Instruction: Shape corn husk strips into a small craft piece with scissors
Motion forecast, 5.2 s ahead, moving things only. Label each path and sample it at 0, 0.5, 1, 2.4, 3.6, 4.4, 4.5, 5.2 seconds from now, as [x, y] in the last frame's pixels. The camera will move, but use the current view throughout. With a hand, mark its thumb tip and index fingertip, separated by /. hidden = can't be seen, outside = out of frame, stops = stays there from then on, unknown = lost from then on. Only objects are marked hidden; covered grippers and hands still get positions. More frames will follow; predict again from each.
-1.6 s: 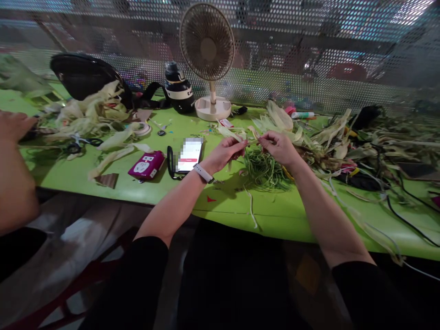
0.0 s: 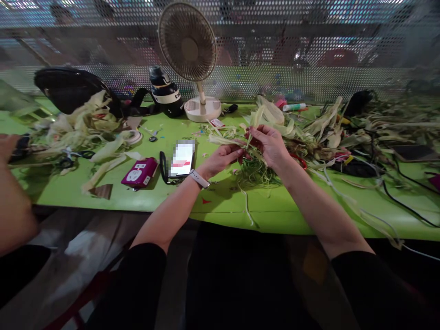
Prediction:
pale corn husk strip bundle: [247, 142] [235, 137] [231, 140] [233, 139] [237, 140] [241, 137] [241, 135] [238, 147]
left hand: [247, 152]/[248, 151] [241, 142]/[236, 142] [238, 149]/[237, 151] unknown
right hand: [248, 125]/[251, 133] [237, 139]/[244, 145] [237, 142]/[242, 148] [233, 151]/[240, 156] [243, 144]/[238, 138] [246, 144]/[240, 132] [245, 145]/[240, 132] [241, 143]/[239, 143]

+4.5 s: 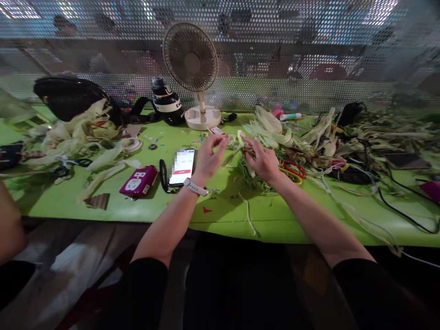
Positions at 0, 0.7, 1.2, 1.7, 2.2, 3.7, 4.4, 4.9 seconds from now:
pale corn husk strip bundle: [242, 144] [239, 156] [238, 151] [245, 154] [249, 158] [247, 158] [240, 154] [246, 149]
left hand: [229, 139]/[227, 140] [241, 150]/[238, 154] [242, 152]/[240, 147] [247, 159]/[245, 155] [250, 164]/[250, 163] [250, 157]/[246, 164] [245, 154]/[240, 157] [241, 150]/[242, 144]
right hand: [246, 153]/[241, 140] [242, 152]/[239, 151] [244, 151]/[243, 151] [245, 142]/[248, 151] [243, 139]/[248, 151] [248, 139]/[250, 148] [241, 152]/[248, 157] [251, 141]/[251, 139]

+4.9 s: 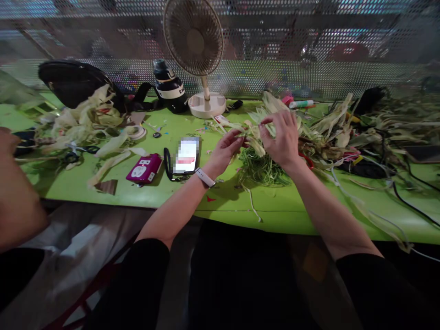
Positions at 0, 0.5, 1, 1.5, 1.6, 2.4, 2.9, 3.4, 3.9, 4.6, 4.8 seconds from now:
left hand: [245, 139]/[247, 133] [244, 139]/[244, 143] [245, 140]/[245, 144] [244, 136]/[241, 141] [238, 129]/[234, 132] [246, 140]/[243, 145] [250, 140]/[242, 148] [247, 139]/[246, 137] [247, 140]/[247, 138] [251, 145]/[246, 151] [251, 145]/[243, 151]
right hand: [257, 129]/[257, 128] [249, 139]/[247, 141] [250, 138]/[249, 141] [250, 137]/[248, 138] [250, 137]/[248, 137] [250, 140]/[247, 140] [249, 143]/[245, 142] [250, 137]/[252, 137] [248, 139]/[250, 141] [250, 139]/[250, 141] [251, 136]/[251, 140]

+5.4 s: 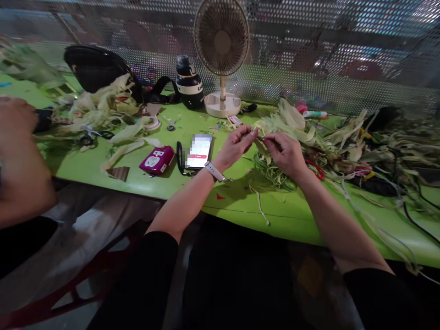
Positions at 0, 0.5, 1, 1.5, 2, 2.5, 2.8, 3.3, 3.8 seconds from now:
pale corn husk strip bundle: [259, 132] [242, 126] [254, 138] [265, 151] [265, 146] [260, 149] stops
left hand: [263, 132]/[252, 142] [226, 107]/[233, 121] unknown
right hand: [264, 141]/[261, 143] [266, 164]/[265, 163] [271, 154]/[271, 153] [280, 129]/[268, 141] [267, 139]/[265, 146] [261, 144]/[260, 147] [262, 142]/[263, 146] [266, 139]/[267, 143] [264, 139]/[263, 143]

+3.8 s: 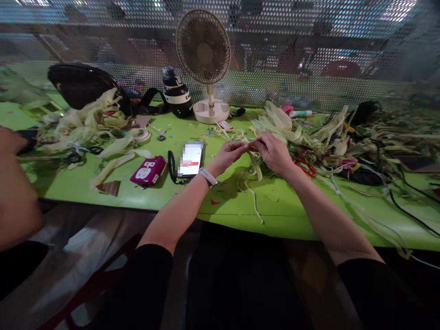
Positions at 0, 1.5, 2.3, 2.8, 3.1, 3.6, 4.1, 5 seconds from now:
pale corn husk strip bundle: [252, 151] [251, 143] [248, 146] [246, 141] [248, 142] [246, 150] [251, 145] [249, 143]
thin green tying strand: [250, 146] [257, 173] [271, 136] [251, 160] [251, 161] [247, 166] [251, 173] [252, 173]
left hand: [253, 145]/[249, 152] [256, 153]/[249, 161] [247, 141]/[247, 142] [241, 134]/[242, 134] [244, 136]/[243, 139] [243, 137]/[239, 146] [248, 138]/[244, 140] [247, 140]/[243, 135]
right hand: [253, 141]/[253, 145] [254, 135]/[252, 140] [290, 114]/[283, 123] [248, 147]/[252, 147] [248, 149]/[252, 151] [242, 157]/[249, 158] [252, 142]/[252, 142] [249, 145]/[249, 146]

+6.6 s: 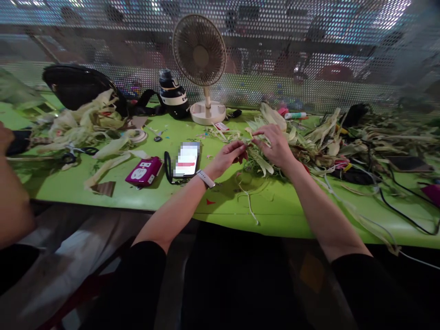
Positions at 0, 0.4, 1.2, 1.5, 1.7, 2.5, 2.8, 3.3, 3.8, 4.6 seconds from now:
pale corn husk strip bundle: [252, 148] [244, 150] [244, 150] [248, 151] [251, 150] [250, 140] [243, 145] [242, 141] [238, 142] [243, 152]
thin green tying strand: [250, 174] [250, 174] [250, 147] [251, 172] [252, 173] [265, 172] [266, 189] stops
left hand: [248, 146]/[246, 151] [247, 143]/[243, 146] [241, 138]/[240, 146] [251, 150]/[248, 150] [254, 158]/[254, 154] [247, 148]/[248, 148] [241, 139]/[241, 141] [241, 138]/[237, 142] [234, 132]/[236, 140] [241, 139]/[238, 148]
right hand: [252, 139]/[254, 142] [238, 153]/[246, 152] [250, 146]/[255, 152] [250, 133]/[250, 150] [246, 136]/[252, 152] [259, 127]/[258, 136] [243, 148]/[251, 152] [244, 147]/[253, 156] [248, 145]/[252, 148] [246, 149]/[244, 147]

